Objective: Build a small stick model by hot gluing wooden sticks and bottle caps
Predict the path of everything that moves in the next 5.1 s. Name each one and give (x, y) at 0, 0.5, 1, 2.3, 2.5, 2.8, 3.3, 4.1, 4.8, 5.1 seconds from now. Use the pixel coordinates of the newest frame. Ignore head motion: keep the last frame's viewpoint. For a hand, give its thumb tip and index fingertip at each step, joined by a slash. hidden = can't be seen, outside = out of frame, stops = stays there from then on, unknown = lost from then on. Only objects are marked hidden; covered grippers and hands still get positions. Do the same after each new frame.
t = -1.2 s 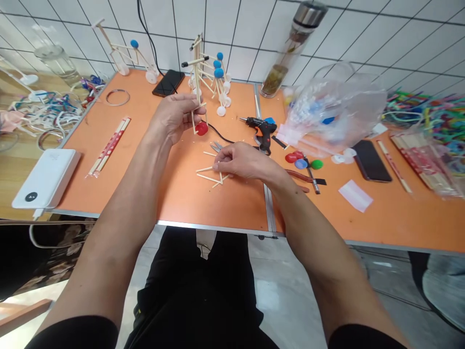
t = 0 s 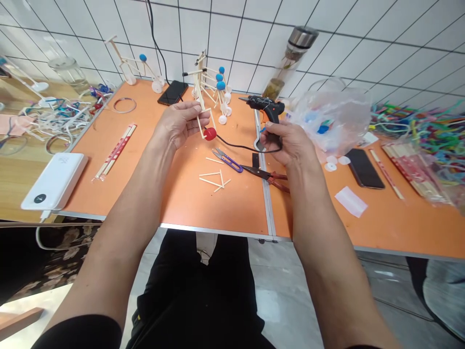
black hot glue gun: (267, 107) (252, 107) (247, 107) (246, 108) (246, 107) (246, 107) (246, 108) (251, 105) (245, 109) (245, 108)
left hand: (203, 105)/(200, 103) (209, 106)/(204, 105) (214, 109)/(209, 110) stops
right hand: (260, 126)/(269, 125) (247, 111)/(246, 122) (245, 122)/(239, 116) (245, 124)/(241, 119) (245, 124)/(242, 118) (245, 124)/(242, 118) (245, 124)/(241, 119) (249, 121)/(245, 115) (243, 123)/(240, 119) (244, 122)/(239, 117)

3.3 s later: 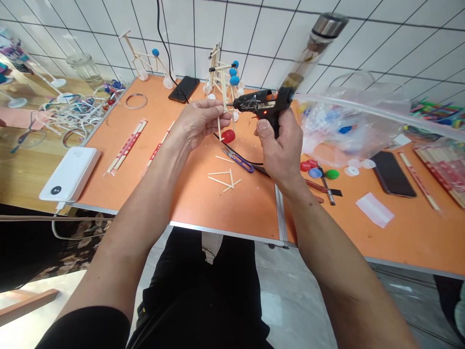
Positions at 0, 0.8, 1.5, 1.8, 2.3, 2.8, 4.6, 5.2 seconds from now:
black hot glue gun: (265, 103) (271, 100) (264, 104) (264, 103) (264, 104) (263, 104) (275, 134) (277, 136)
left hand: (228, 107)/(223, 106) (228, 106)/(223, 105) (225, 104)/(220, 105) (226, 105)/(220, 105) (225, 106)/(221, 105) (225, 106)/(220, 103) (220, 104)/(216, 100) (219, 104)/(216, 101)
right hand: (262, 121)/(257, 115) (267, 117)/(262, 111) (260, 119)/(255, 116) (260, 119)/(255, 113) (260, 119)/(255, 114) (258, 119)/(254, 114) (278, 142)/(284, 135) (233, 178)/(235, 179)

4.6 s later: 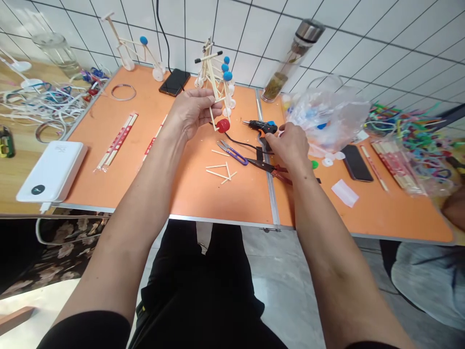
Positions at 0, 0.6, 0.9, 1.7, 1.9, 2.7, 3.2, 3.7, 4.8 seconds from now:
wooden stick frame with black-tipped crossbar: (214, 87) (215, 85) (210, 83) (211, 85) (212, 89) (213, 92) (222, 94) stops
triangular wooden stick piece: (221, 171) (219, 170) (222, 167) (236, 115) (238, 117) (227, 127) (242, 113) stops
left hand: (218, 98)/(213, 93) (216, 98)/(214, 95) (214, 94)/(211, 92) (214, 98)/(211, 93) (214, 100)/(211, 97) (217, 104)/(215, 100) (226, 105)/(222, 102) (228, 106)/(225, 103) (228, 108)/(227, 106)
right hand: (268, 136)/(272, 130) (229, 171)/(231, 172) (234, 165)/(234, 168) (232, 119)/(243, 122) (235, 111)/(244, 122) (227, 113)/(232, 136) (240, 107)/(245, 124) stops

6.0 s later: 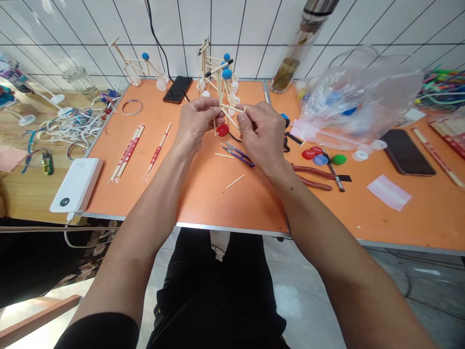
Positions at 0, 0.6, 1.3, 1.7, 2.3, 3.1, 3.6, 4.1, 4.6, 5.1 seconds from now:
triangular wooden stick piece: (234, 115) (228, 119) (222, 124) (221, 126) stops
left hand: (221, 110)/(220, 105) (220, 108)/(215, 105) (216, 113)/(213, 108) (216, 114)/(214, 111) stops
right hand: (238, 111)/(232, 118) (234, 118)/(224, 115) (221, 127)/(222, 121) (216, 129)/(216, 122) stops

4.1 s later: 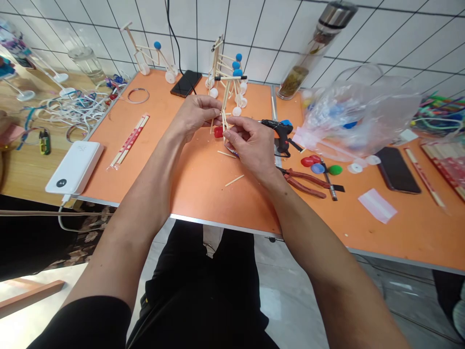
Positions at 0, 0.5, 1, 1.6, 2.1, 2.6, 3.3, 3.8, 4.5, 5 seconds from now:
wooden stick frame with black-tipped crossbar: (225, 100) (225, 100) (225, 100) (225, 100) (225, 100) (225, 100) (219, 99) (215, 94) (218, 94) (220, 96)
triangular wooden stick piece: (225, 125) (225, 125) (225, 125) (226, 125) (226, 125) (226, 125) (224, 124) (217, 120) (224, 118) (227, 118)
left hand: (223, 114)/(222, 111) (223, 114)/(221, 110) (222, 114)/(223, 110) (223, 114)/(222, 110) (223, 113)/(222, 110) (220, 114)/(222, 111) (219, 111)/(219, 108) (217, 106)/(213, 103) (221, 107)/(216, 104) (219, 110)/(218, 106)
right hand: (221, 129)/(221, 123) (221, 128)/(221, 122) (222, 129)/(221, 122) (222, 128)/(221, 124) (222, 128)/(222, 123) (222, 127)/(222, 123) (235, 119)/(230, 117) (239, 118)/(232, 120) (225, 129)/(228, 130) (225, 124)/(231, 132)

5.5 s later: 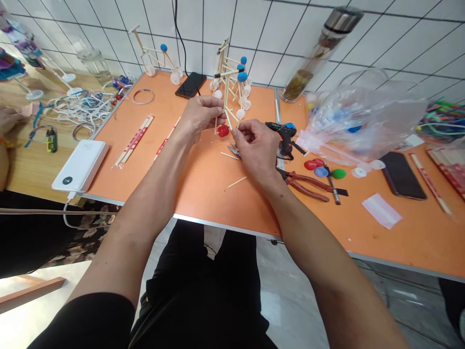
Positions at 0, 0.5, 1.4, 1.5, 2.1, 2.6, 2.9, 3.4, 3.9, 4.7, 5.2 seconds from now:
wooden stick frame with black-tipped crossbar: (226, 98) (227, 98) (227, 98) (227, 98) (226, 97) (227, 98) (227, 98) (225, 98) (230, 104) (242, 111) (243, 110)
triangular wooden stick piece: (232, 120) (232, 120) (233, 120) (233, 120) (232, 120) (233, 120) (232, 120) (231, 120) (231, 130) (236, 140) (249, 141)
left hand: (224, 112)/(224, 109) (225, 112)/(224, 108) (224, 113)/(225, 109) (224, 113)/(225, 109) (224, 112)/(223, 108) (226, 112)/(224, 109) (226, 113)/(224, 109) (225, 112)/(223, 108) (230, 117)/(229, 112) (236, 123)/(239, 116) (246, 115)/(239, 117)
right hand: (230, 125)/(236, 135) (231, 124)/(236, 134) (232, 126)/(237, 135) (233, 127)/(237, 135) (232, 123)/(237, 133) (233, 123)/(237, 135) (232, 123)/(237, 135) (231, 122)/(236, 134) (245, 119)/(246, 121) (241, 123)/(240, 128) (242, 124)/(240, 129)

